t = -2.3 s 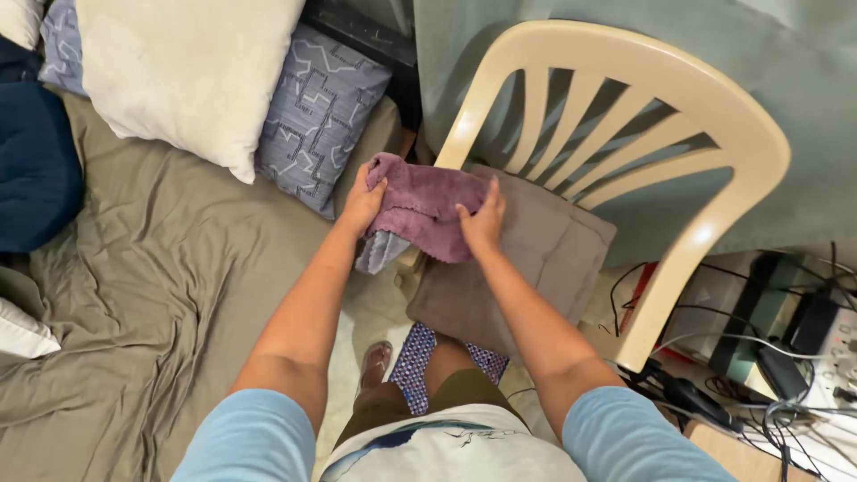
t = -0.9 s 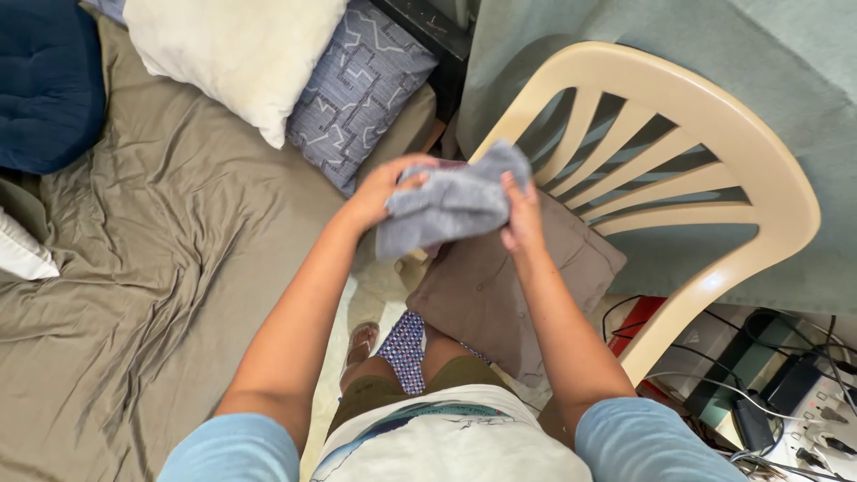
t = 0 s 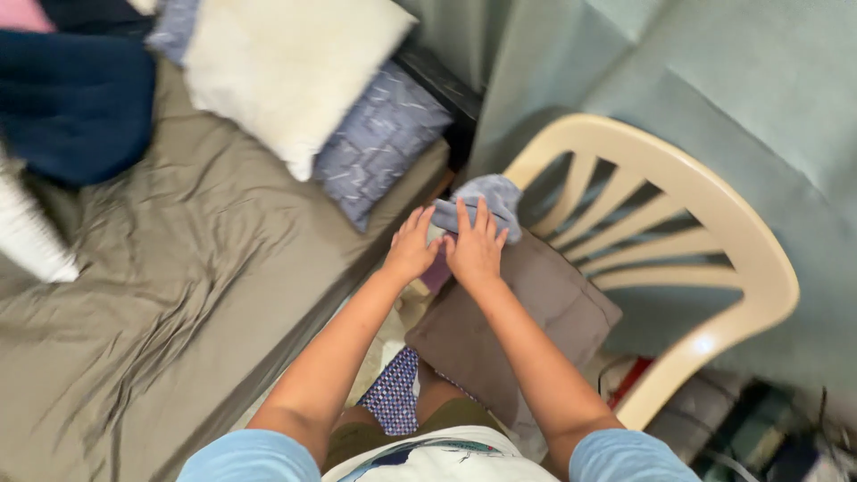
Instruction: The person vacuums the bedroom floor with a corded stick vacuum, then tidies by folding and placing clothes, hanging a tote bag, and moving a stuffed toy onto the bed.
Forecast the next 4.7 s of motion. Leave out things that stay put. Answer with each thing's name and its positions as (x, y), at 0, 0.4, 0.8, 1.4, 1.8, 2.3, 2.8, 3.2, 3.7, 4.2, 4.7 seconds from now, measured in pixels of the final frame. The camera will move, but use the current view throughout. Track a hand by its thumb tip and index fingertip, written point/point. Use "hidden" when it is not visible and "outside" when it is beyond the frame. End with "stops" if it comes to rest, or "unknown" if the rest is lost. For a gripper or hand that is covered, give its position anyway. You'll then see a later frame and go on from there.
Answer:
gray-blue towel: (485, 205) (455, 245) hidden hidden hidden hidden hidden hidden hidden hidden hidden
left hand: (439, 242)/(431, 208) (238, 352)/(225, 340) outside outside outside outside outside outside outside outside unknown
right hand: (447, 241)/(462, 199) (274, 327)/(255, 283) outside outside outside outside outside outside outside outside unknown

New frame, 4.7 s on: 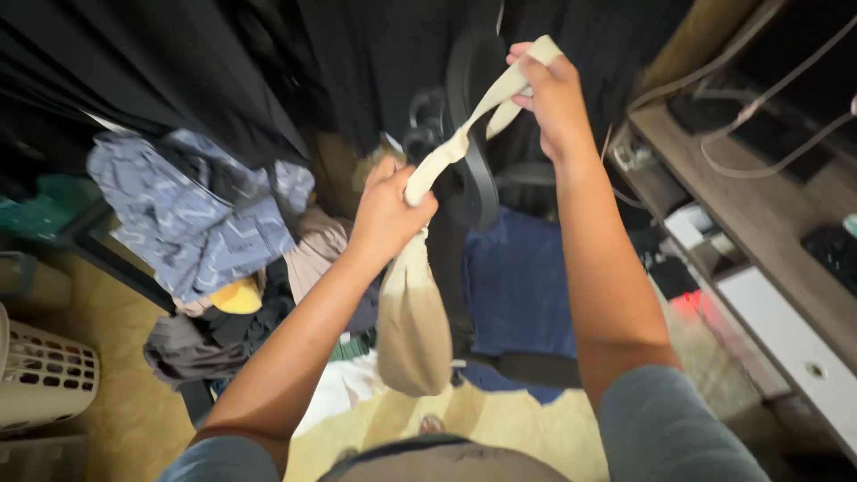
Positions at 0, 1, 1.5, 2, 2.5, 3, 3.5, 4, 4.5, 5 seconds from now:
cream shoulder bag: (412, 321) (372, 246) (334, 194) (287, 298) (311, 307) (352, 285) (342, 279) (274, 349) outside outside
left hand: (431, 195)/(426, 183) (423, 89)/(414, 86) (231, 61)/(216, 60) (197, 131)/(182, 104) (226, 236)/(230, 212) (353, 166)/(342, 145) (277, 149)/(273, 137) outside outside outside
right hand: (528, 62)/(516, 52) (498, 88)/(486, 111) (490, 53)/(494, 40) (316, 136)/(301, 113) (337, 130)/(355, 130) (413, 60)/(407, 45) (308, 132)/(316, 127) outside outside outside

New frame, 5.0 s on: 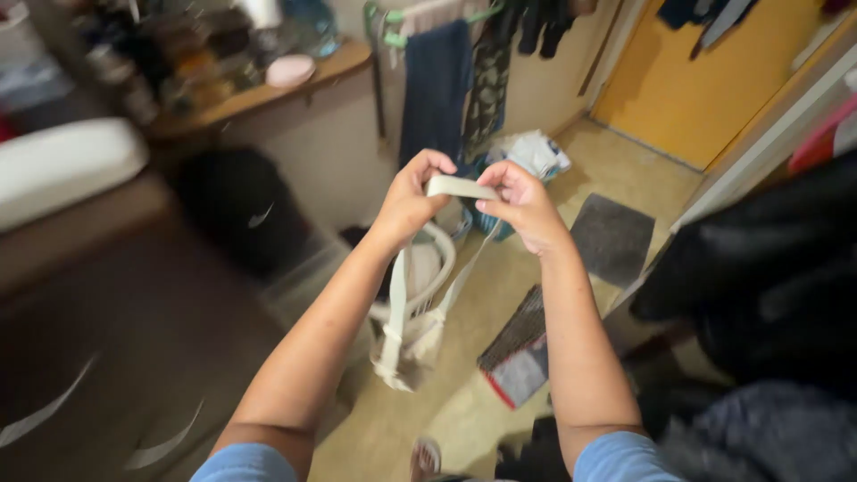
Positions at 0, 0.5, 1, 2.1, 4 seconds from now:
cream shoulder bag: (408, 348) (510, 247) (525, 159) (598, 11) (582, 10)
left hand: (447, 197)/(451, 171) (511, 105)/(511, 86) (557, 20)/(565, 14) outside outside
right hand: (479, 206)/(483, 184) (560, 106)/(562, 98) (629, 26)/(614, 11) outside outside

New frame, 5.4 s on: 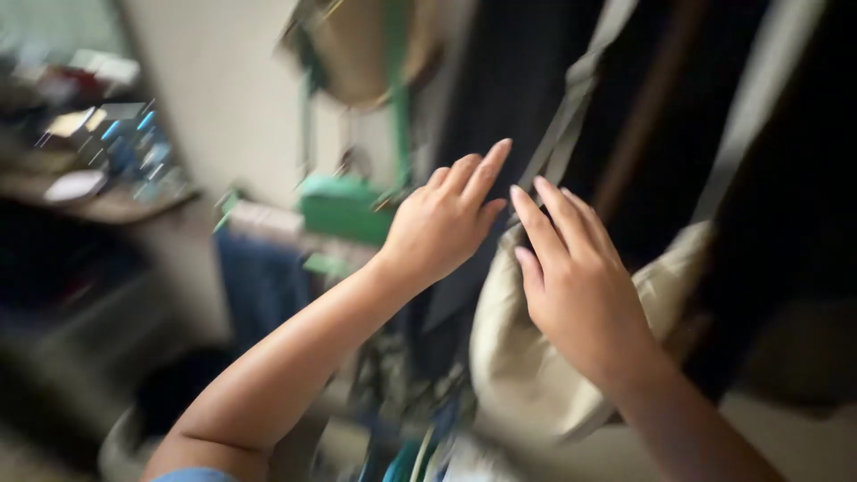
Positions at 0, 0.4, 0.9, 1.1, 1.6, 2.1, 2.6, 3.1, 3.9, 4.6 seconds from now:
left hand: (492, 205)/(496, 140) (243, 375)/(236, 333) (63, 433)/(48, 408) outside outside outside outside unknown
right hand: (514, 249)/(511, 189) (278, 370)/(275, 321) (76, 411)/(52, 376) outside outside unknown

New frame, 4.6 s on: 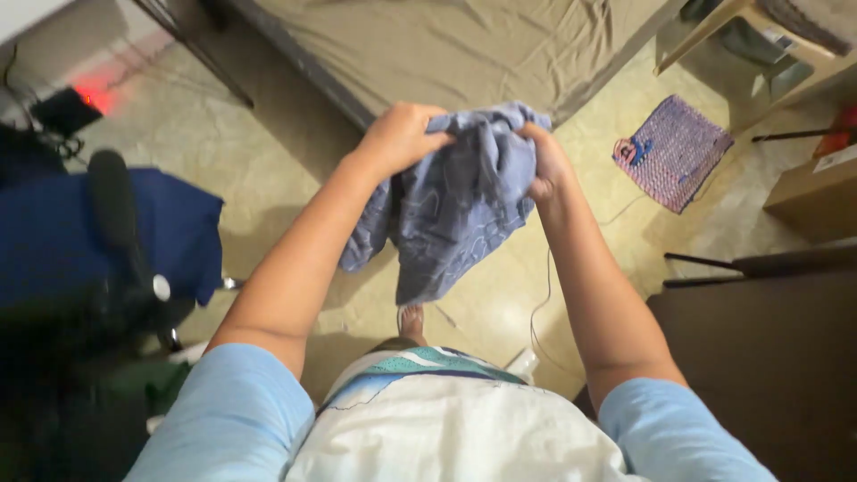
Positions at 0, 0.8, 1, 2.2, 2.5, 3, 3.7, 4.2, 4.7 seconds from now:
blue patterned garment: (453, 194) (433, 29) (425, 79) outside outside outside (456, 90) (457, 56) (449, 85)
left hand: (442, 137)/(441, 121) (438, 133)/(445, 119) (419, 175)/(407, 175) outside outside outside (409, 168)/(417, 165) (411, 48)/(403, 59) (410, 122)/(390, 97)
right hand: (517, 124)/(503, 122) (525, 83)/(529, 77) (484, 149)/(496, 147) (444, 18)/outside (463, 23)/outside outside (516, 166)/(510, 172) (511, 87)/(516, 89) (483, 111)/(486, 119)

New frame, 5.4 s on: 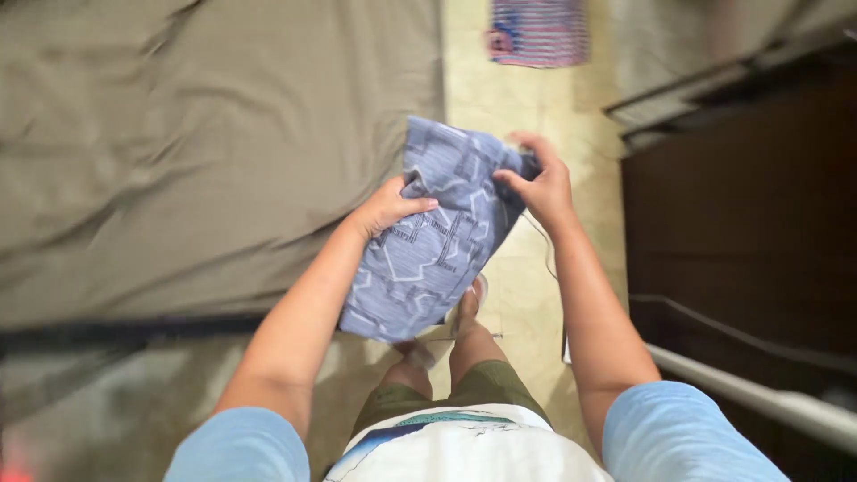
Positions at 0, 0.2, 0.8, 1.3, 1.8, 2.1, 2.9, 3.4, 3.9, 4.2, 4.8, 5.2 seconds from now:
blue patterned garment: (431, 228) (521, 221) (647, 232) (752, 198) (755, 213) (722, 230) (651, 229) (689, 205) (701, 192) (684, 192) (700, 166) (752, 173)
dark brown wardrobe door: (750, 214) (750, 214) (750, 214) (750, 214) outside outside outside outside stops
left hand: (435, 207)/(437, 183) (520, 187)/(522, 172) (639, 211)/(636, 194) (752, 204)/(786, 173) (756, 220)/(803, 206) (725, 233)/(769, 226) (652, 228)/(663, 215) (713, 181)/(715, 171) (738, 157)/(728, 173) (672, 162)/(671, 176) (656, 159)/(660, 147) (725, 191)/(734, 170)
right hand: (498, 182)/(516, 152) (599, 204)/(576, 192) (723, 238)/(696, 229) outside outside outside (786, 115)/(781, 131) (739, 219)/(723, 224) (718, 227)/(690, 211) (725, 195)/(718, 188) (738, 170)/(763, 171) (765, 188)/(789, 191)

